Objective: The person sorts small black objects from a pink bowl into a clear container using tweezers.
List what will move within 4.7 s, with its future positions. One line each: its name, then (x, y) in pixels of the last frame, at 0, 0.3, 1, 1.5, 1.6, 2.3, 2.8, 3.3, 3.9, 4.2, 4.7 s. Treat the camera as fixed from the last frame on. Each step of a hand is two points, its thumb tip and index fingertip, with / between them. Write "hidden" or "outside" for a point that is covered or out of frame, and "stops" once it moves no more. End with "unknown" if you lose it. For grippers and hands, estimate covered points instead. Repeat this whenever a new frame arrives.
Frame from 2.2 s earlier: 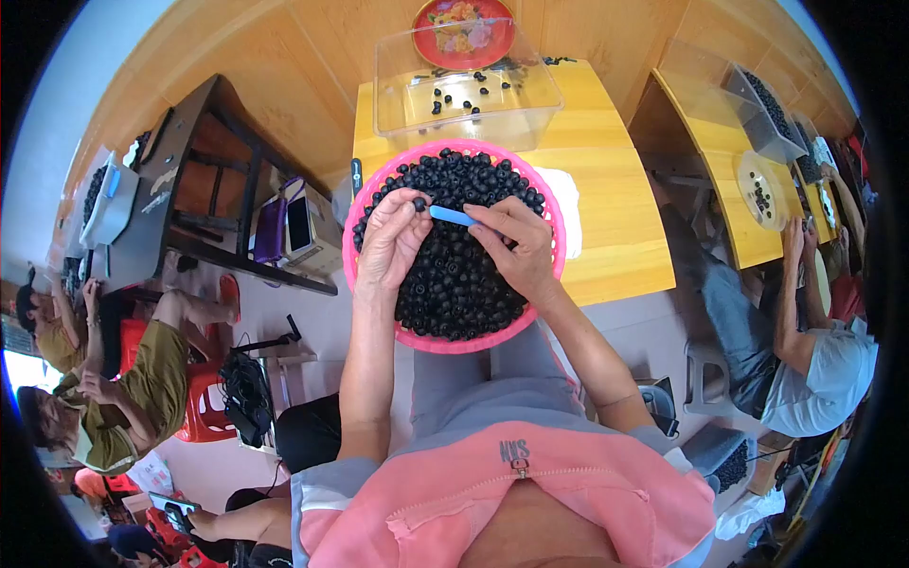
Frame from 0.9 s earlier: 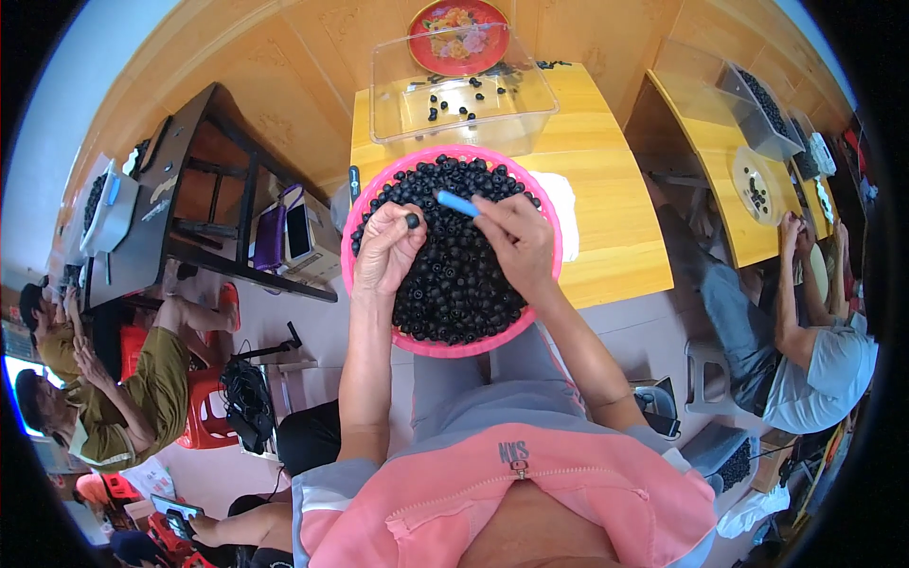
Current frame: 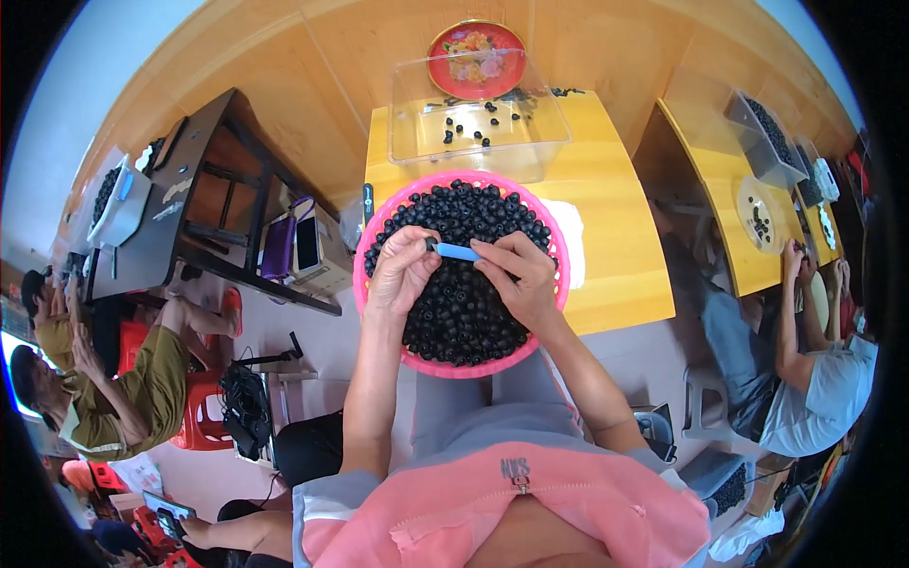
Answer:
blue tweezers: (462, 253) (459, 250) (459, 249) (462, 253) (463, 252) (479, 240) (488, 233) (487, 233) (498, 224) stops
small black bead: (430, 243) (429, 239) (430, 240) (429, 242) (430, 241) (429, 244) (425, 238) (422, 238) (408, 122) hidden hidden
left hand: (418, 242)/(422, 233) (416, 237)/(422, 229) (417, 237)/(419, 230) (416, 240)/(420, 231) (416, 239)/(420, 231) (417, 244)/(423, 231) (412, 238)/(419, 225) (410, 235)/(416, 224) (399, 117)/(400, 112) (413, 137)/(411, 132) (433, 229)/(430, 217)
right hand: (479, 263)/(477, 241) (477, 262)/(475, 239) (477, 261)/(475, 239) (478, 262)/(476, 240) (478, 263)/(476, 240) (490, 251)/(490, 230) (497, 245)/(496, 224) (499, 246)/(496, 226) (506, 238)/(507, 220) stops

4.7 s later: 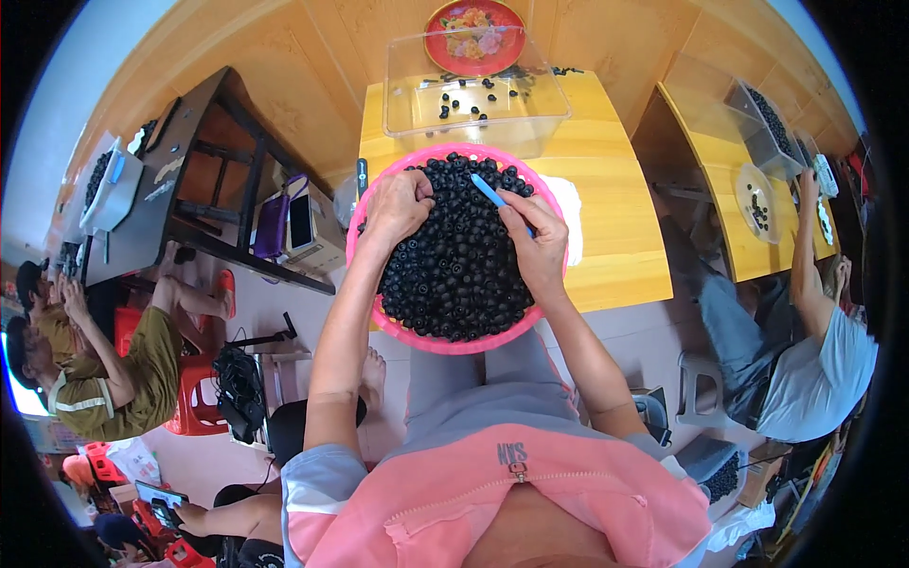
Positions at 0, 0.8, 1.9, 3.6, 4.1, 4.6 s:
blue tweezers: (493, 196) (494, 196) (482, 212) (473, 209) stops
small black bead: hidden (264, 214) (437, 185) (440, 190) stops
left hand: (427, 204)/(424, 192) (255, 219)/(254, 205) (425, 182)/(432, 171) (425, 187)/(428, 180) stops
right hand: (503, 210)/(501, 193) (502, 211)/(499, 193) (492, 222)/(492, 203) (486, 223)/(485, 201) stops

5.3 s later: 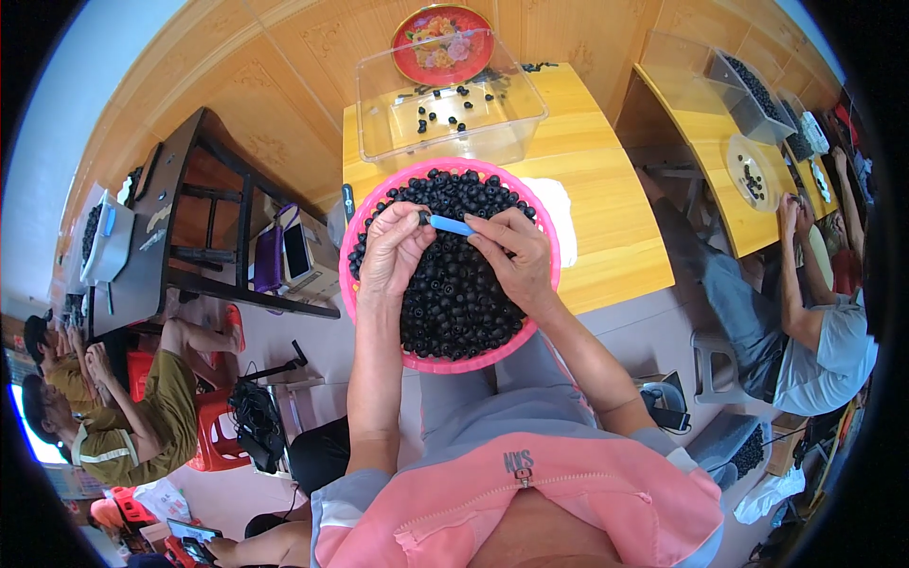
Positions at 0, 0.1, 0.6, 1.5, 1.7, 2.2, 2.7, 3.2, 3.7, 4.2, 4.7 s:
blue tweezers: (457, 227) (459, 222) (455, 229) (458, 228) (467, 219) (471, 216) (476, 213) (482, 205) (482, 205) (479, 206) (475, 214)
small black bead: (423, 217) (425, 217) (426, 213) (426, 216) (429, 220) (418, 206) (415, 209) (387, 98) hidden hidden hidden
small black bead: hidden hidden hidden hidden hidden hidden hidden hidden hidden (403, 218) (425, 205)
left hand: (408, 213)/(411, 206) (410, 215)/(412, 210) (408, 211)/(412, 205) (410, 213)/(413, 206) (412, 216)/(416, 209) (404, 206)/(413, 192) (402, 208)/(409, 197) (376, 98)/(377, 95) (402, 237)/(403, 225) (397, 219)/(402, 211) (410, 206)/(416, 191)

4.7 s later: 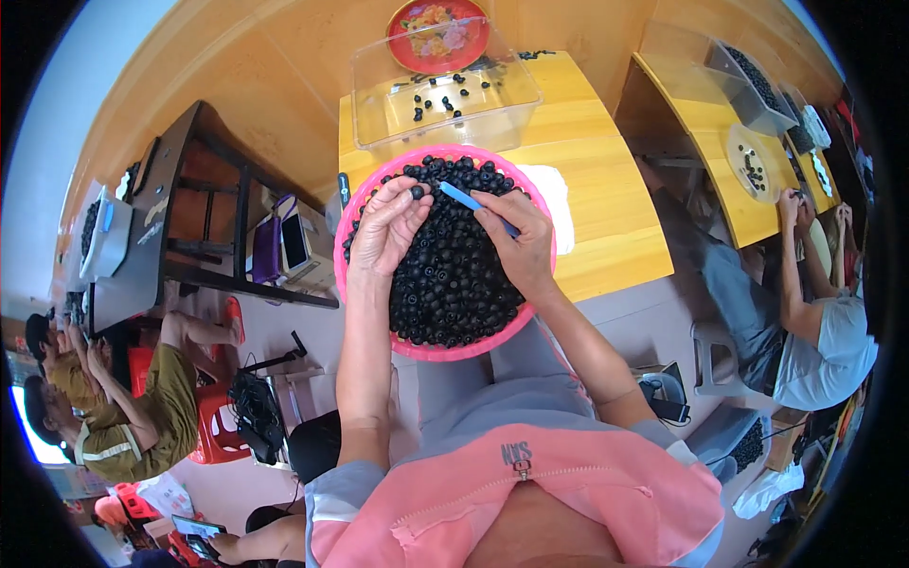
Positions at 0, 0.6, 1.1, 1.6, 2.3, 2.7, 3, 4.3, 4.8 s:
blue tweezers: (467, 200) (452, 212) (451, 213) (453, 209) (450, 212) (448, 214) (446, 215) (462, 228) (465, 229)
small black bead: (418, 192) (420, 199) (418, 203) (410, 200) (415, 202) (415, 205) (413, 207) (456, 213) (459, 214)
left hand: (402, 194)/(408, 178) (404, 200)/(407, 187) (404, 205)/(402, 195) (398, 203)/(395, 196) (401, 204)/(399, 196) (401, 206)/(397, 197) (400, 209)/(395, 200) (446, 218)/(442, 211) (447, 219)/(443, 213)
right hand: (482, 213)/(478, 194) (467, 225)/(464, 202) (469, 226)/(464, 204) (470, 221)/(468, 197) (466, 225)/(461, 203) (466, 225)/(461, 203) (465, 226)/(459, 202) (466, 227)/(469, 211) (469, 229)/(474, 218)

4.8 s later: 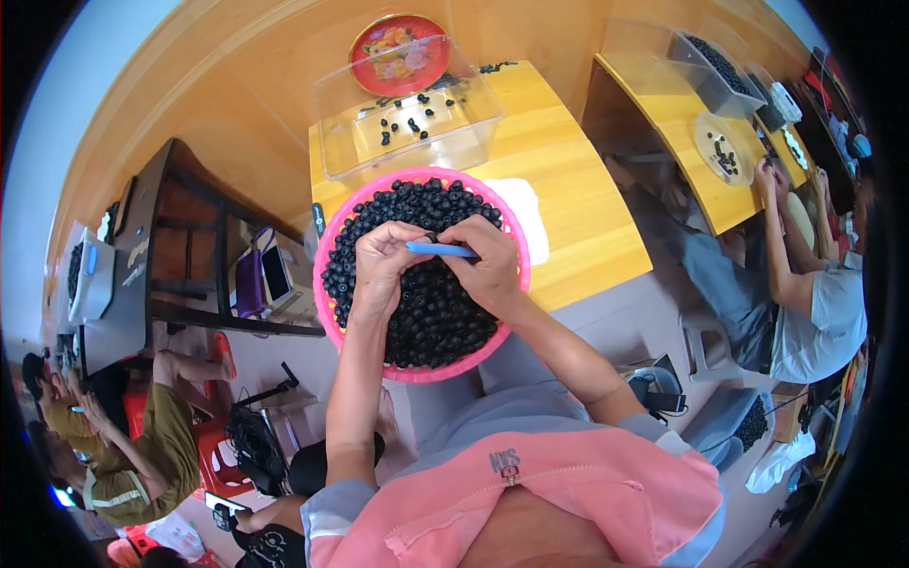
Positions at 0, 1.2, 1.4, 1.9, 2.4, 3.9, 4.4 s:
blue tweezers: (439, 250) (436, 255) (433, 256) (486, 227) (478, 226) (443, 223) (458, 215)
left hand: (420, 241)/(417, 236) (426, 243)/(418, 238) (424, 242)/(417, 237) (345, 113)/(341, 109) (404, 285)/(402, 268) (376, 232)/(377, 220) (310, 290)/(310, 292)
right hand: (443, 250)/(447, 239) (443, 249)/(446, 237) (445, 251)/(449, 240) (462, 226)/(466, 221) (459, 225)/(463, 223) (453, 233)/(449, 222) (465, 227)/(458, 214)

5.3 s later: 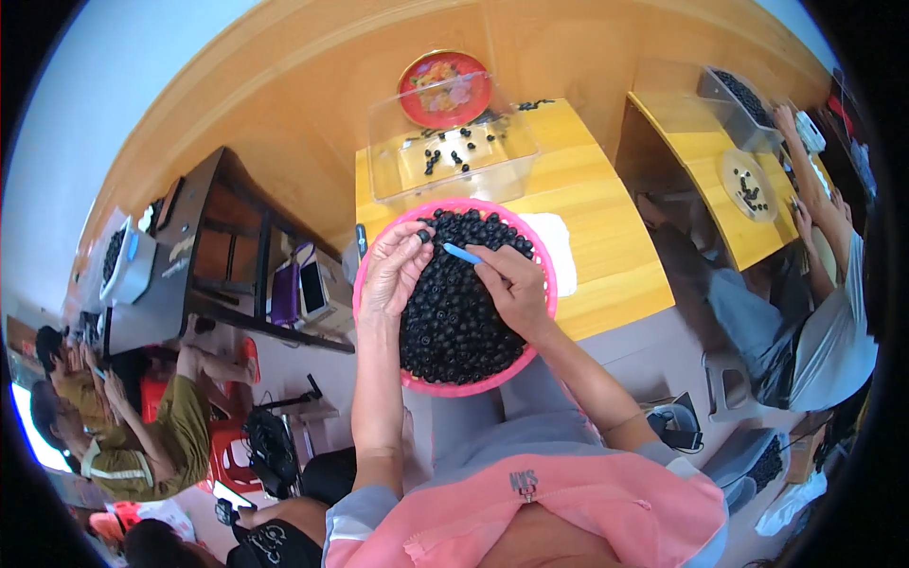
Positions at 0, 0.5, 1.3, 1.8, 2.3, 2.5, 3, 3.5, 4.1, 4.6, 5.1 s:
blue tweezers: (467, 257) (468, 251) (469, 253) (495, 226) (465, 254) (469, 249) (479, 239) (468, 255) stops
right hand: (484, 265)/(475, 248) (485, 259)/(478, 244) (485, 261)/(479, 245) (495, 245)/(496, 226) (482, 262)/(475, 242) unknown

